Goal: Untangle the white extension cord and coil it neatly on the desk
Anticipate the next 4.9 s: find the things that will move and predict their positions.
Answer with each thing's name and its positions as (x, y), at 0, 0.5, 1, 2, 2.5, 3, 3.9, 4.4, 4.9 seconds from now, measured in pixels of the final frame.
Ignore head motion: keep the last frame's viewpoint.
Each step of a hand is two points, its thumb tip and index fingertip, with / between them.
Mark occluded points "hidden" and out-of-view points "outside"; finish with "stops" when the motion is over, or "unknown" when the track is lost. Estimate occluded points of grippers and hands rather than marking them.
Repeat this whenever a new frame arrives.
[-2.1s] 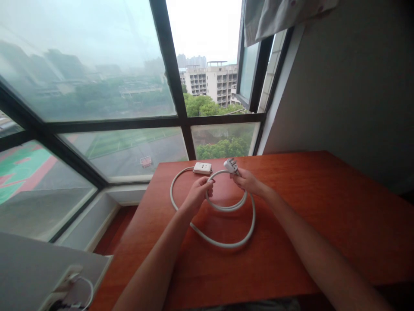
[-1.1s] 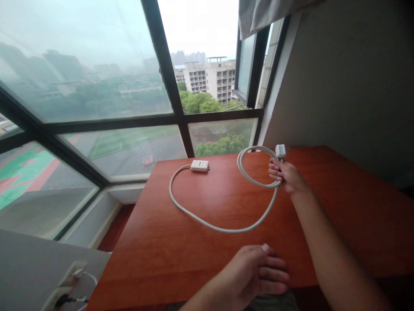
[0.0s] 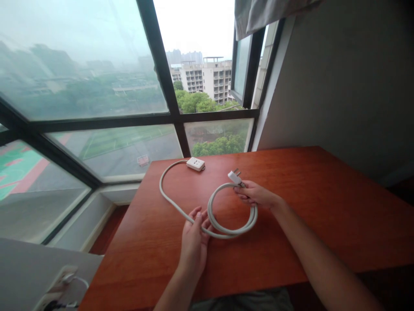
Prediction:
white extension cord: (223, 209) (222, 217) (218, 219) (216, 220) (221, 218) (214, 210) (216, 209) (216, 211) (219, 216)
left hand: (205, 213)/(201, 209) (208, 211)/(210, 215) (203, 210)/(204, 217) (203, 211)/(203, 219) (200, 210)/(200, 218) (188, 206)/(189, 210) (188, 204)/(189, 208) (189, 206)/(190, 209) (192, 206)/(193, 211)
right hand: (235, 190)/(239, 193) (227, 199)/(234, 202) (224, 201)/(227, 199) (179, 197)/(180, 198) (217, 173)/(216, 174) (246, 178)/(247, 178) (222, 188)/(224, 190) (223, 184)/(226, 181) (219, 196)/(228, 191)

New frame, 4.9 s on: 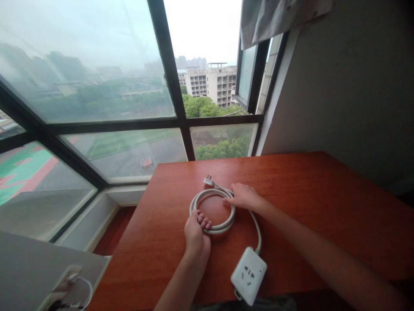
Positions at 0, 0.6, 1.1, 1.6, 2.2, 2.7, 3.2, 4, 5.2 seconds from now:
white extension cord: (224, 219) (227, 215) (229, 211) (227, 211) (225, 210) (223, 207) (231, 182) (243, 181) (248, 190)
left hand: (197, 209)/(198, 213) (207, 210)/(208, 213) (214, 199)/(212, 201) (210, 194)/(208, 201) (207, 194)/(204, 201) (206, 193)/(204, 199) (225, 200)/(227, 200) (215, 192)/(211, 190) (222, 185)/(217, 182)
right hand: (224, 199)/(233, 194) (226, 191)/(228, 192) (229, 178)/(234, 181) (227, 177)/(232, 181) (226, 180)/(229, 180) (223, 171)/(227, 177) (225, 155)/(234, 160) (259, 160)/(260, 165) (263, 185)/(265, 188)

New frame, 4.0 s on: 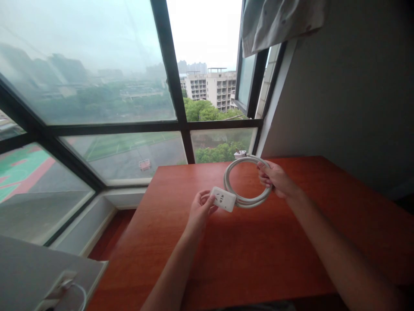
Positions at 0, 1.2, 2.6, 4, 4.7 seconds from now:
white extension cord: (243, 185) (248, 194) (251, 195) stops
left hand: (215, 195)/(211, 193) (221, 188)/(217, 185) (231, 190)/(225, 184) (238, 197)/(230, 187) (244, 206)/(241, 193)
right hand: (258, 164)/(260, 169) (263, 189)/(264, 192) (269, 186)/(264, 184) (265, 187)/(259, 184) (265, 186)/(259, 184)

